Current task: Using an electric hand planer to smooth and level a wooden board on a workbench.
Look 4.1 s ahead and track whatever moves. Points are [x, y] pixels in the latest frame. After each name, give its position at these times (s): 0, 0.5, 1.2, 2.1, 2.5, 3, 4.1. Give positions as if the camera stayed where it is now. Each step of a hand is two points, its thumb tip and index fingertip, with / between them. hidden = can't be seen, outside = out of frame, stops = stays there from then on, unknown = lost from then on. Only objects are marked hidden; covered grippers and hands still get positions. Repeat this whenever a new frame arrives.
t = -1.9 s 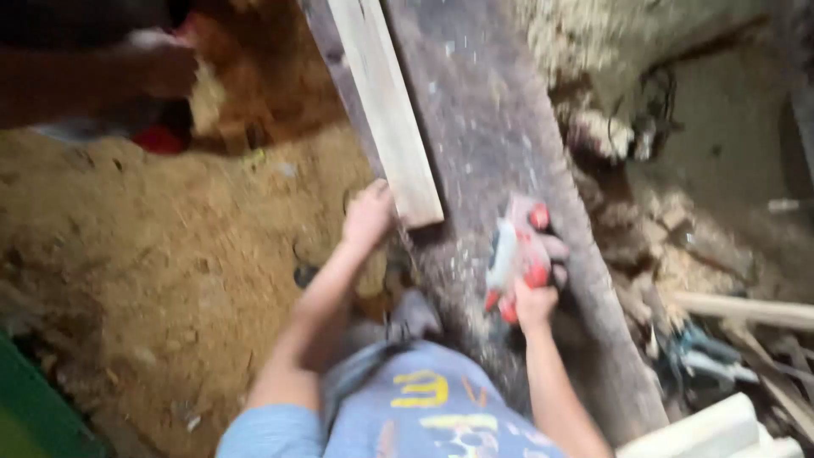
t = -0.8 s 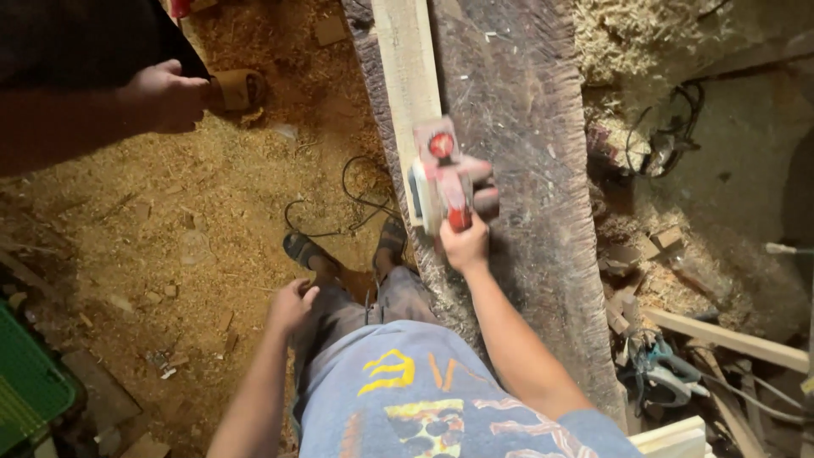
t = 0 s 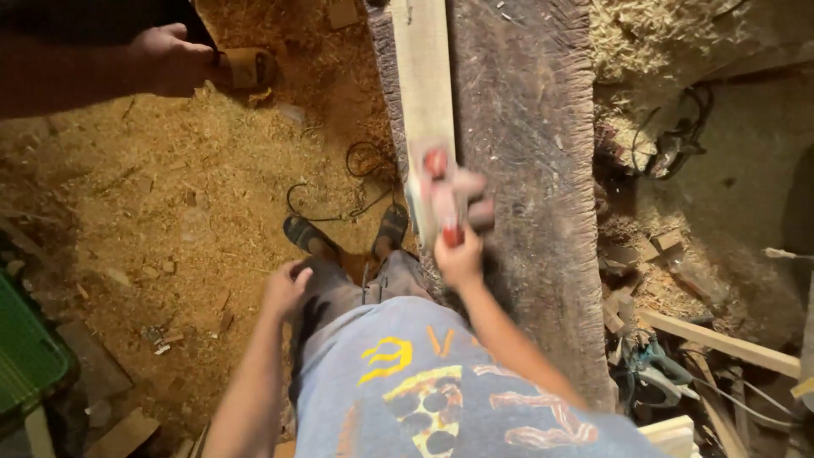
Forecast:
red and grey electric hand planer: [444, 198] [430, 158] outside [462, 187] [456, 115] outside [542, 326]
long pale wooden board: [425, 70] [425, 70] [425, 70] [425, 70] [425, 70] [425, 70] [370, 75]
left hand: [310, 270]/[301, 263] [301, 246]/[293, 240] [279, 156]/[276, 154] [318, 207]/[311, 202] [335, 183]/[327, 180] [331, 123]/[323, 117] [362, 244]/[340, 182]
right hand: [445, 237]/[449, 235] [428, 196]/[432, 198] outside [455, 228]/[464, 232] [450, 162]/[457, 165] outside [576, 321]/[605, 318]

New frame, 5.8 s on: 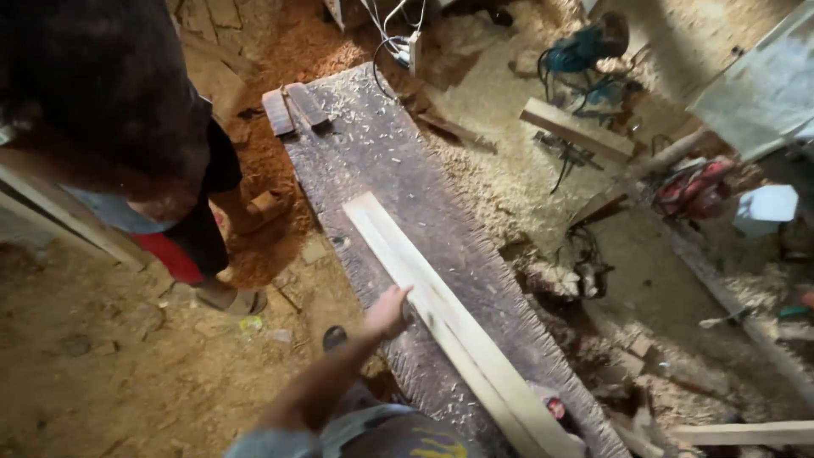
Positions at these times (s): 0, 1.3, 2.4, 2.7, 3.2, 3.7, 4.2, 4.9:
red and grey electric hand planer: [549, 413] outside [422, 369] [437, 408] [380, 273] [394, 270] [432, 349] [375, 224]
long pale wooden board: [445, 321] [371, 273] stops
left hand: [412, 318]/[411, 288] [386, 363]/[373, 354] [303, 429]/[298, 429] [308, 433]/[304, 431] [292, 412]/[289, 412] [300, 415]/[295, 415] [319, 405]/[314, 403] [300, 392]/[296, 396]

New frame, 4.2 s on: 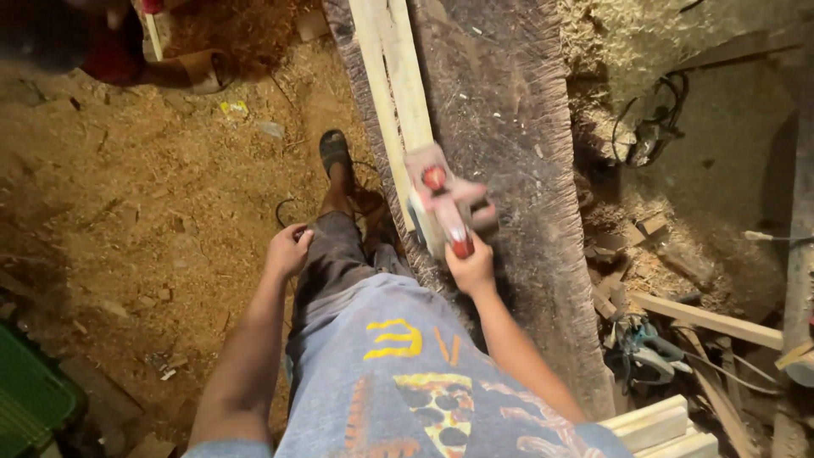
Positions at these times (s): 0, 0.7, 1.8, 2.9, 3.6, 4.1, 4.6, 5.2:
red and grey electric hand planer: [446, 207] [407, 9] [398, 36] [423, 243] outside [429, 127] [445, 219] outside
left hand: [310, 231]/[306, 226] [289, 221]/[285, 220] [284, 215]/[280, 214] [286, 250]/[282, 245] [261, 224]/[259, 223] [288, 218]/[282, 213] [296, 246]/[290, 241] [282, 206]/[280, 206]
right hand: [450, 247]/[457, 245] [406, 37]/[420, 45] [401, 71]/[408, 72] [422, 281]/[430, 279] outside [431, 167]/[437, 163] [447, 258]/[455, 257] outside

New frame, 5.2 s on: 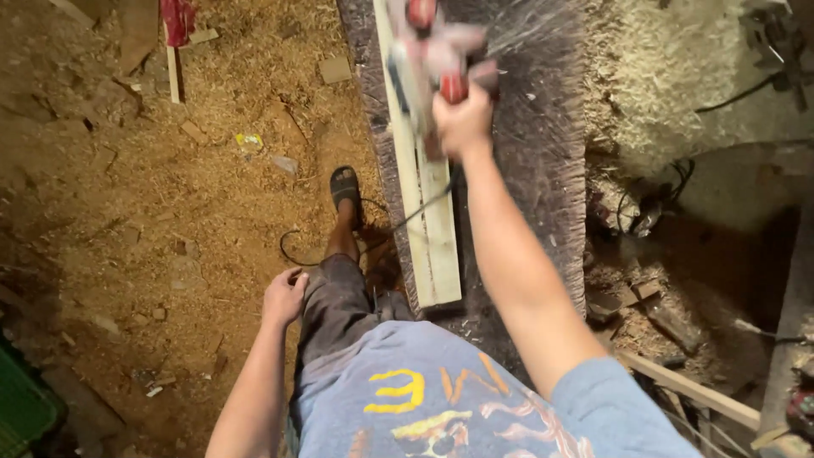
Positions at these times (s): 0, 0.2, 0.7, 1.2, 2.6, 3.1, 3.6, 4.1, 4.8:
red and grey electric hand planer: [436, 70] [436, 19] [450, 291] [437, 229] [459, 325] [443, 127] outside [441, 139] [428, 186]
left hand: [305, 276]/[301, 271] [299, 276]/[296, 270] [308, 296]/[302, 288] [305, 295]/[300, 288] [334, 297]/[328, 288] [307, 287]/[301, 281] [287, 206]/[285, 204] [296, 224]/[293, 220] [311, 223]/[306, 221]
right hand: [440, 97]/[449, 103] [434, 11]/[445, 22] [445, 327]/[452, 324] [431, 263]/[439, 261] [456, 362]/[465, 358] [438, 155]/[446, 158] outside [437, 181]/[444, 179] [421, 222]/[431, 220]

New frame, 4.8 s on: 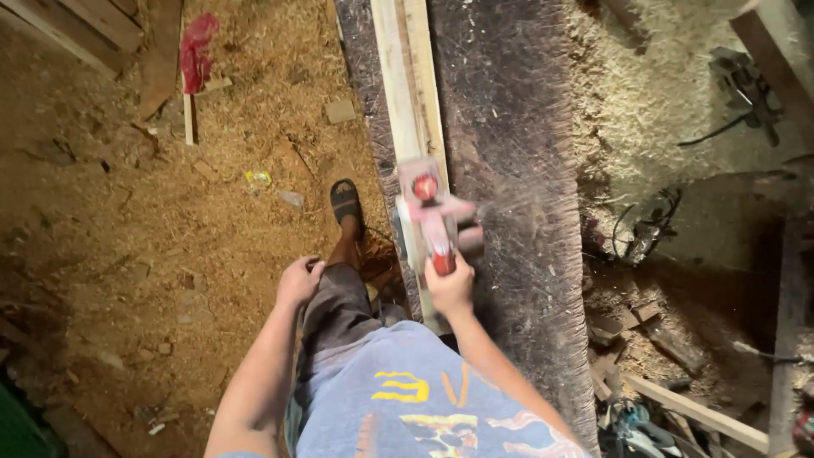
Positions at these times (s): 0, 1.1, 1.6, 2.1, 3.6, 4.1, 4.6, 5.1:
red and grey electric hand planer: [434, 228] [473, 109] [529, 384] [530, 365] [502, 346] [459, 375] [443, 255] [438, 302]
long pale wooden board: [417, 150] [417, 150] [408, 150] [394, 173] [412, 166] stops
left hand: [322, 263]/[317, 260] [321, 233]/[315, 224] [474, 322]/[422, 292] [454, 402]/[430, 336] [365, 300]/[356, 288] [318, 345]/[311, 337] [308, 343]/[302, 334] [304, 355]/[298, 344]
right hand: [428, 262]/[437, 259] [468, 141]/[474, 149] [523, 409]/[525, 417] [521, 387]/[522, 390] [491, 376]/[497, 375] [455, 411]/[464, 404] [440, 285]/[447, 284] [432, 337]/[439, 334]

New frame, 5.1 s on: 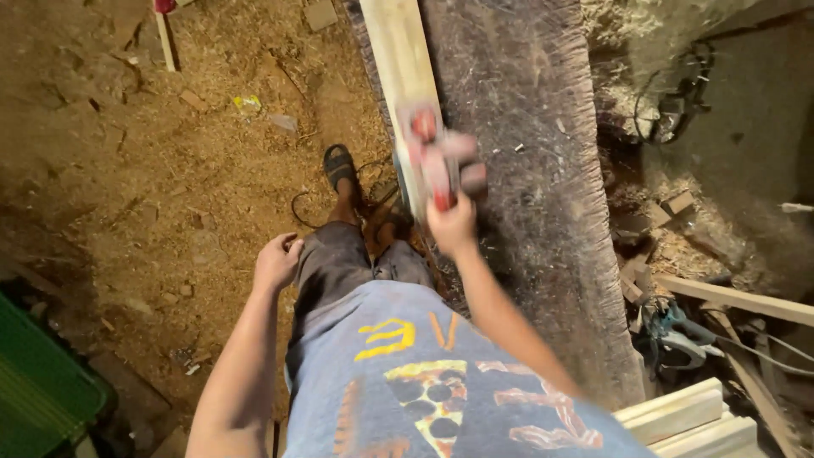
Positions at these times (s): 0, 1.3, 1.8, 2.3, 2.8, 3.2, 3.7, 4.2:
red and grey electric hand planer: [434, 164] outside outside outside outside outside [471, 230] [415, 68]
left hand: [301, 242]/[296, 236] [266, 166]/[263, 169] [315, 114]/[309, 111] [394, 178]/[386, 196] [279, 90]/[274, 93] [262, 126]/[262, 135] [301, 181]/[293, 181] [282, 166]/[278, 167]
right hand: [432, 204]/[439, 200] outside outside outside outside outside [469, 264]/[476, 263] [408, 106]/[414, 111]

